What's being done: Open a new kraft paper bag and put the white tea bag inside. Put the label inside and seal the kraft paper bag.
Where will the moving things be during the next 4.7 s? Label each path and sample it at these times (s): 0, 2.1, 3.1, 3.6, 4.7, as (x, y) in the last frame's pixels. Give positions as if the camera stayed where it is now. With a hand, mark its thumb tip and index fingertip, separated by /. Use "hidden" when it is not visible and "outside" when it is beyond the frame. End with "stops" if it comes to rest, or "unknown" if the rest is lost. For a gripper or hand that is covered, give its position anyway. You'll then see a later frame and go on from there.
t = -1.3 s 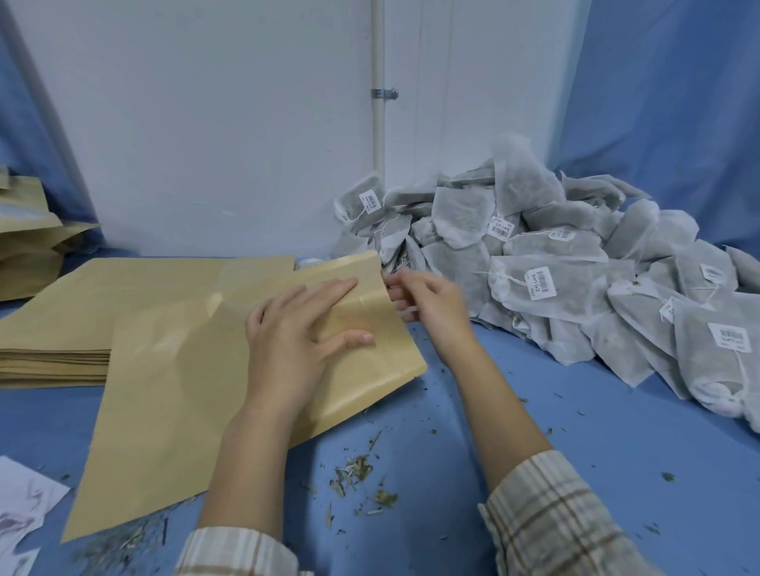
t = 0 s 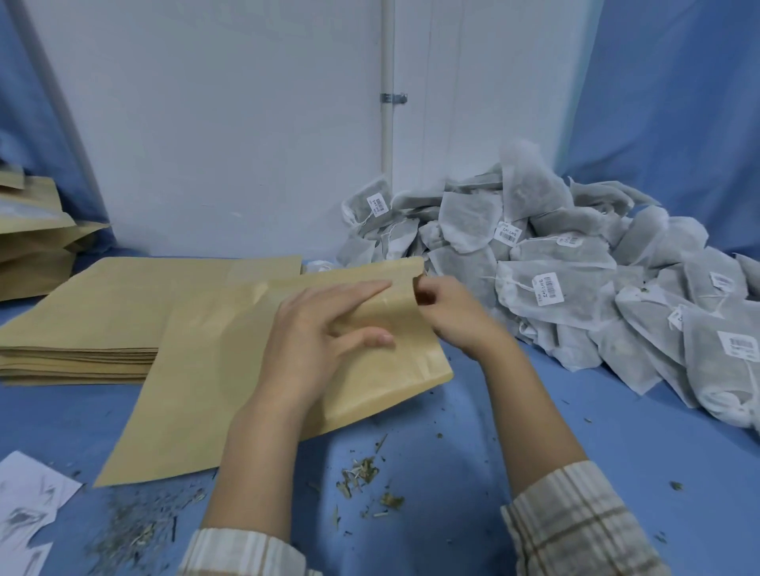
kraft paper bag with window: (271, 371) outside outside outside hidden
left hand: (400, 338)/(394, 278) outside outside unknown
right hand: (398, 307)/(390, 300) outside outside outside unknown

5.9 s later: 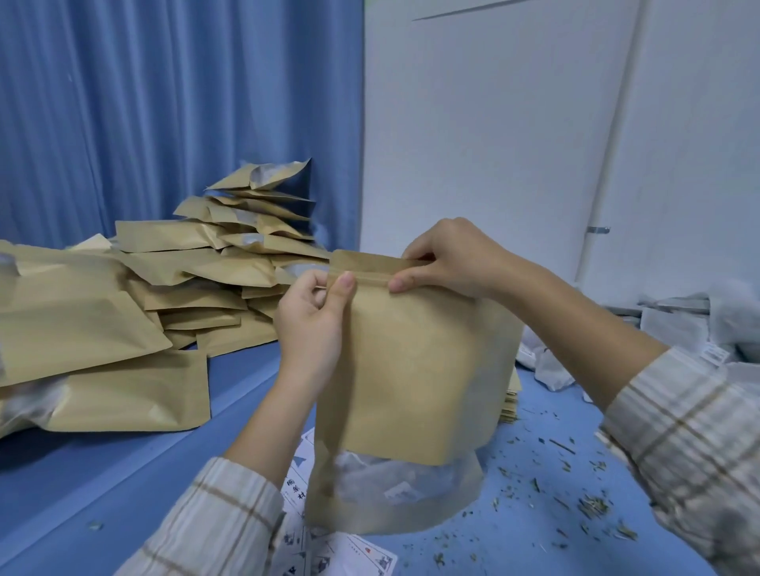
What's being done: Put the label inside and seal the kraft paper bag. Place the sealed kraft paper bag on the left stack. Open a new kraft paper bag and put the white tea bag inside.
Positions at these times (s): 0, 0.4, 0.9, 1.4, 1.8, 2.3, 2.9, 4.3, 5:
kraft paper bag with window: (412, 392) (406, 387) (416, 383) (420, 387) (389, 372) outside outside stops
kraft paper bag with window: (514, 382) (514, 382) (514, 382) (514, 382) (514, 382) (514, 382) (514, 382) (342, 291) (397, 447)
left hand: (345, 269)/(335, 300) (319, 268)/(315, 289) (317, 264)/(312, 285) (378, 393)/(357, 361) (340, 354)/(337, 348) (46, 295)/(119, 281) (301, 331)/(314, 336) (364, 351)/(364, 346) (335, 450)/(339, 374)
right hand: (380, 284)/(409, 286) (416, 288)/(472, 276) (466, 285)/(508, 285) (464, 373)/(459, 346) (433, 372)/(431, 354) (145, 196)/(136, 220) (296, 321)/(289, 328) (388, 378)/(372, 359) (448, 375)/(446, 378)

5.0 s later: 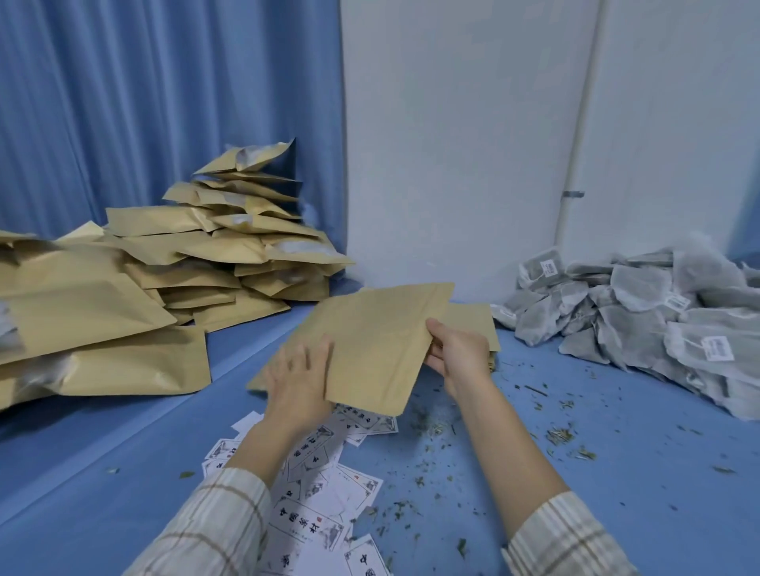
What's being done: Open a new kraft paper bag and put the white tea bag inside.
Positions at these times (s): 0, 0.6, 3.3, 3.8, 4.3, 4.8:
kraft paper bag with window: (356, 344) (338, 361) (441, 348) (491, 372) (461, 381) (481, 374)
white tea bag: (715, 350) (715, 350) (715, 350) (715, 350) (716, 358) (667, 351)
left hand: (325, 397)/(326, 330) (418, 337)/(423, 321) (564, 350)/(570, 306) (627, 369)/(620, 322) (616, 366)/(613, 326) (630, 353)/(621, 316)
right hand: (424, 324)/(422, 326) (403, 322)/(405, 330) (572, 345)/(560, 349) (641, 362)/(641, 369) (740, 362)/outside (683, 359)/(678, 353)

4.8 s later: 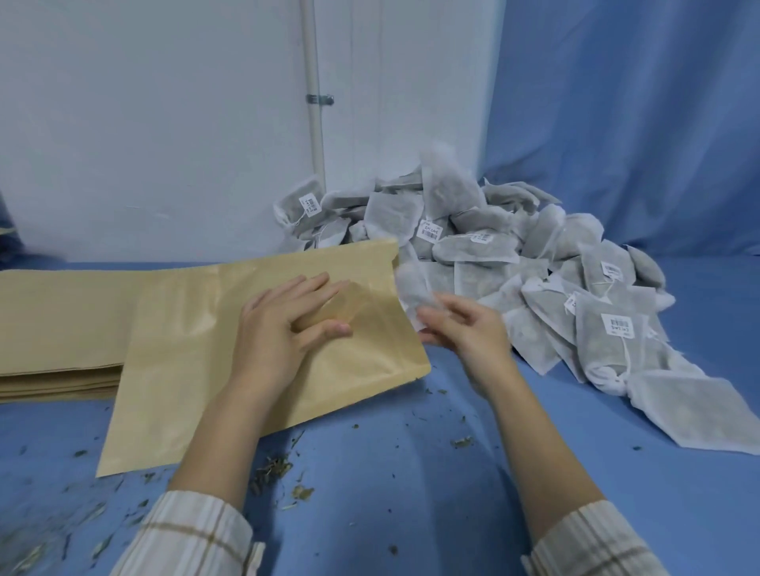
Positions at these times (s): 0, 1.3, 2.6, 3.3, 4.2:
kraft paper bag with window: (264, 350) (302, 349) (248, 382) (271, 358) (251, 370)
white tea bag: (476, 247) (476, 247) (483, 291) (462, 405) (472, 333)
left hand: (350, 324)/(341, 269) (396, 355)/(403, 306) (354, 338)/(343, 293) (363, 334)/(352, 284) (352, 338)/(342, 286)
right hand: (420, 311)/(416, 304) (401, 317)/(395, 305) (509, 276)/(500, 283) (403, 294)/(394, 298) (460, 310)/(500, 303)

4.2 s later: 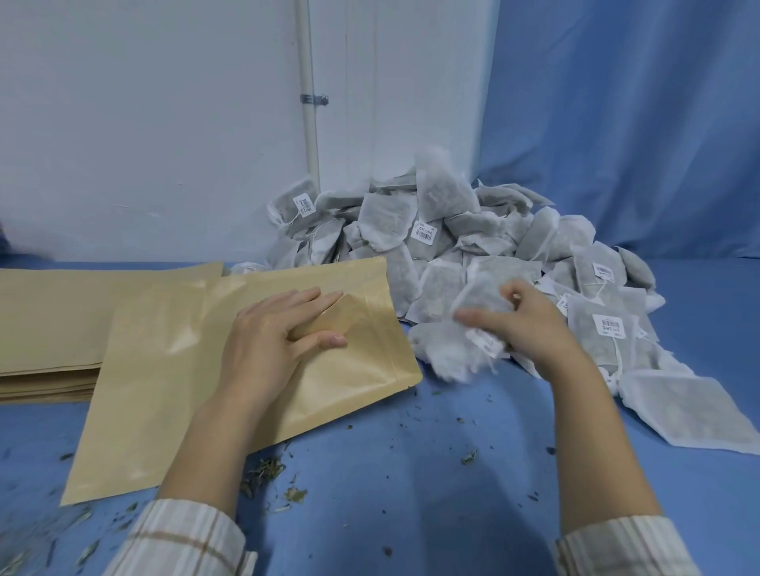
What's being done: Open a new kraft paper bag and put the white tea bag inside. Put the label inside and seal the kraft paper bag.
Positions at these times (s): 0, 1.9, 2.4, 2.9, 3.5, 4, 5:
kraft paper bag with window: (243, 371) (94, 385) hidden hidden hidden hidden hidden
left hand: (346, 338)/(336, 286) (228, 384)/(253, 316) outside outside outside unknown
right hand: (454, 310)/(494, 303) (300, 325)/(268, 319) unknown

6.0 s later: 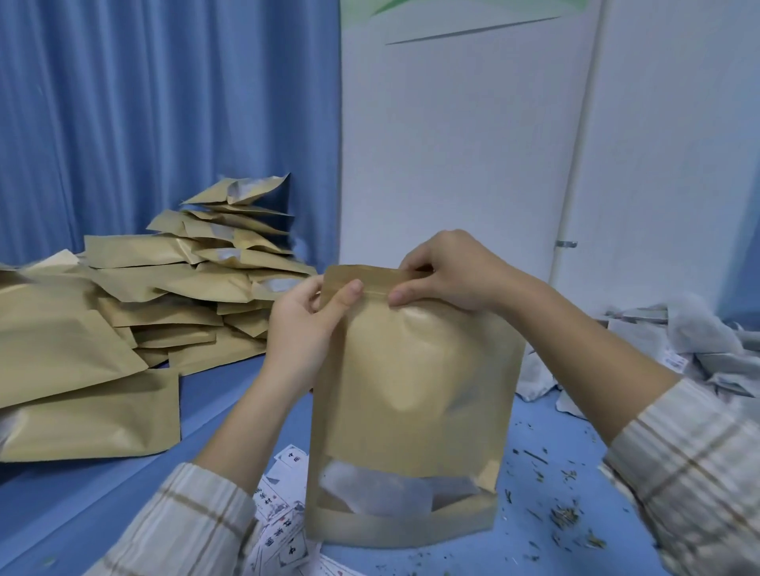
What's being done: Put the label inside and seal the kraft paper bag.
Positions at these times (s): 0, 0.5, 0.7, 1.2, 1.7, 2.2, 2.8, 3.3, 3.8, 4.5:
kraft paper bag with window: (413, 406) (409, 400) (429, 396) (416, 409) (412, 411) (431, 412) (423, 418) (420, 420) (396, 390) (358, 379)
left hand: (356, 277)/(358, 288) (357, 275)/(334, 318) (352, 273)/(342, 315) (357, 287)/(345, 310) (361, 293)/(350, 293) (377, 298)/(368, 295) (352, 284)/(343, 300) (345, 294)/(341, 301) (305, 284)/(303, 308) (308, 400)/(299, 412)
right hand: (382, 298)/(402, 296) (366, 287)/(393, 290) (365, 285)/(388, 294) (375, 315)/(388, 296) (395, 310)/(413, 298) (383, 290)/(433, 297) (414, 242)/(466, 283) (458, 245)/(506, 289) (455, 344)/(455, 327) (411, 391)/(400, 377)

